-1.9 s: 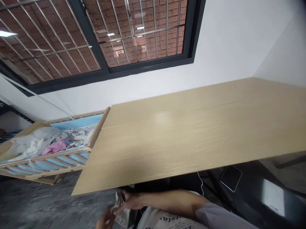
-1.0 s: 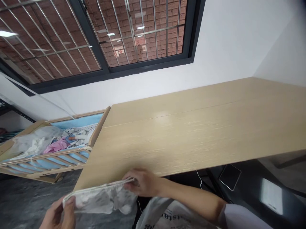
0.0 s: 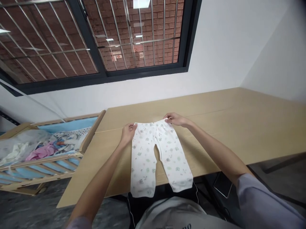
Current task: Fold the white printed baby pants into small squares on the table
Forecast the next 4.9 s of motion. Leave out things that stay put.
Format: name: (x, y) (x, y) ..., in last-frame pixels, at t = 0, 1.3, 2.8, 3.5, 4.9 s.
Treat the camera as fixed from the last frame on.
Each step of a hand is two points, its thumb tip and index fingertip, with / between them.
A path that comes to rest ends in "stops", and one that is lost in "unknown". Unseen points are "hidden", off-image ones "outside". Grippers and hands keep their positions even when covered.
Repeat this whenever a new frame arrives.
white printed baby pants: (157, 151) (157, 143) (146, 146) (146, 150) (145, 148)
left hand: (138, 123)/(137, 127) (168, 135)/(163, 136) (142, 163)/(146, 168) (132, 172)/(134, 181) (153, 184)/(151, 170)
right hand: (165, 121)/(164, 121) (162, 119)/(163, 120) (144, 121)/(144, 120) (136, 124)/(137, 121) (142, 135)/(139, 129)

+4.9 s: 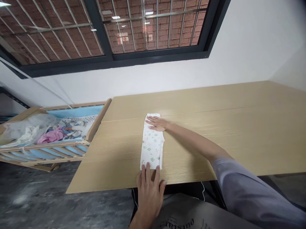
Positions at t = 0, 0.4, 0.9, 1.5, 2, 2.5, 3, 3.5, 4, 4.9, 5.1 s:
white printed baby pants: (153, 142) (153, 142) (153, 140) (163, 154) (163, 138) (159, 133) (160, 132) (160, 132) (160, 132) (162, 136) (165, 139)
left hand: (161, 181)/(159, 167) (162, 181)/(159, 166) (147, 170)/(151, 163) (154, 190)/(162, 188) (152, 128)/(154, 127) (150, 120)/(151, 119) (165, 153)/(158, 144) (164, 154)/(157, 145) (164, 154)/(157, 144) (151, 147)/(153, 149) (154, 147)/(155, 148)
right hand: (149, 128)/(145, 122) (150, 124)/(146, 118) (158, 165)/(155, 162) (179, 187)/(170, 184) (167, 128)/(164, 127) (161, 121)/(160, 121) (152, 142)/(144, 135) (151, 140)/(145, 133) (151, 128)/(147, 122) (172, 146)/(170, 147) (175, 145)/(175, 148)

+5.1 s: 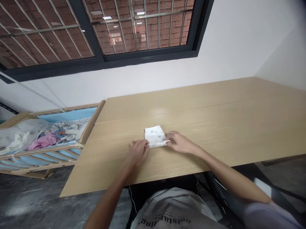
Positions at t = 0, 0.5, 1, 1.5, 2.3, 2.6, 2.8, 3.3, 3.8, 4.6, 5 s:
white printed baby pants: (155, 137) (155, 132) (155, 132) (153, 131) (155, 130) (155, 128) (157, 131) (159, 139) stops
left hand: (147, 145)/(148, 147) (144, 128)/(145, 128) (151, 129)/(151, 123) (156, 135)/(149, 127) (150, 134)/(152, 130) (148, 128)/(149, 124) (150, 134)/(146, 130) (154, 144)/(151, 144) (171, 160)/(164, 151) (170, 159)/(163, 148) (164, 153)/(159, 146)
right hand: (167, 142)/(167, 145) (160, 123)/(159, 124) (158, 126)/(154, 124) (154, 135)/(153, 125) (160, 137)/(155, 126) (161, 127)/(159, 122) (161, 125)/(159, 117) (157, 131)/(156, 126) (157, 154)/(146, 145) (156, 136)/(149, 129) (161, 124)/(157, 120)

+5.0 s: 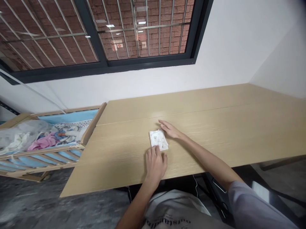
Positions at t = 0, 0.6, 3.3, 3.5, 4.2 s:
white printed baby pants: (158, 140) (158, 142) (123, 195) (154, 169) (158, 142)
left hand: (164, 154)/(159, 147) (153, 141)/(151, 142) unknown
right hand: (161, 126)/(157, 122) (157, 139)/(159, 135) (148, 169)/(145, 164) (172, 133)/(169, 130) (164, 116)/(164, 116)

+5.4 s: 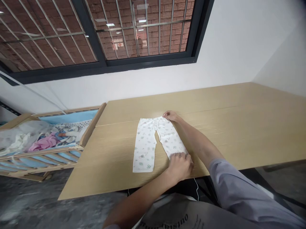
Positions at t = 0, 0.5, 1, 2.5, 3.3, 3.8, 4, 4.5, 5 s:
white printed baby pants: (156, 140) (156, 140) (147, 145) (145, 146) (145, 146) (145, 145) (150, 151) (152, 146) (151, 135)
left hand: (193, 165)/(188, 161) (185, 157)/(186, 159) (146, 167)/(150, 171) (155, 185)/(152, 170) (149, 182)/(148, 168) (143, 182)/(144, 172) (143, 187)/(149, 180) (142, 170)/(148, 164) (142, 122)/(144, 123)
right hand: (163, 117)/(164, 116) (162, 117)/(163, 114) (147, 115)/(148, 114) (140, 150)/(134, 141) (142, 130)/(138, 122) (152, 184)/(148, 170) (161, 186)/(153, 177) (164, 160)/(156, 154) (153, 122)/(152, 122)

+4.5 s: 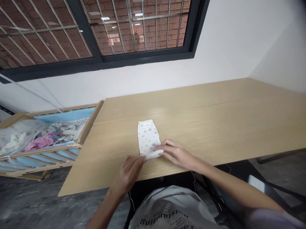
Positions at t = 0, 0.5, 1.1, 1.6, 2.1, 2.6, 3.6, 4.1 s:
white printed baby pants: (149, 140) (149, 131) (146, 131) (146, 131) (146, 131) (146, 131) (152, 131) (152, 130)
left hand: (141, 164)/(146, 158) (140, 119)/(141, 119) (152, 139)/(147, 132) (155, 154)/(148, 148) (155, 154)/(147, 145) (142, 147)/(144, 144) (144, 125)/(146, 126) (150, 127)/(148, 120)
right hand: (162, 154)/(154, 149) (151, 118)/(150, 118) (150, 120)/(148, 116) (143, 151)/(134, 145) (145, 131)/(140, 125) (152, 137)/(149, 130) (159, 122)/(158, 121) (155, 127)/(154, 120)

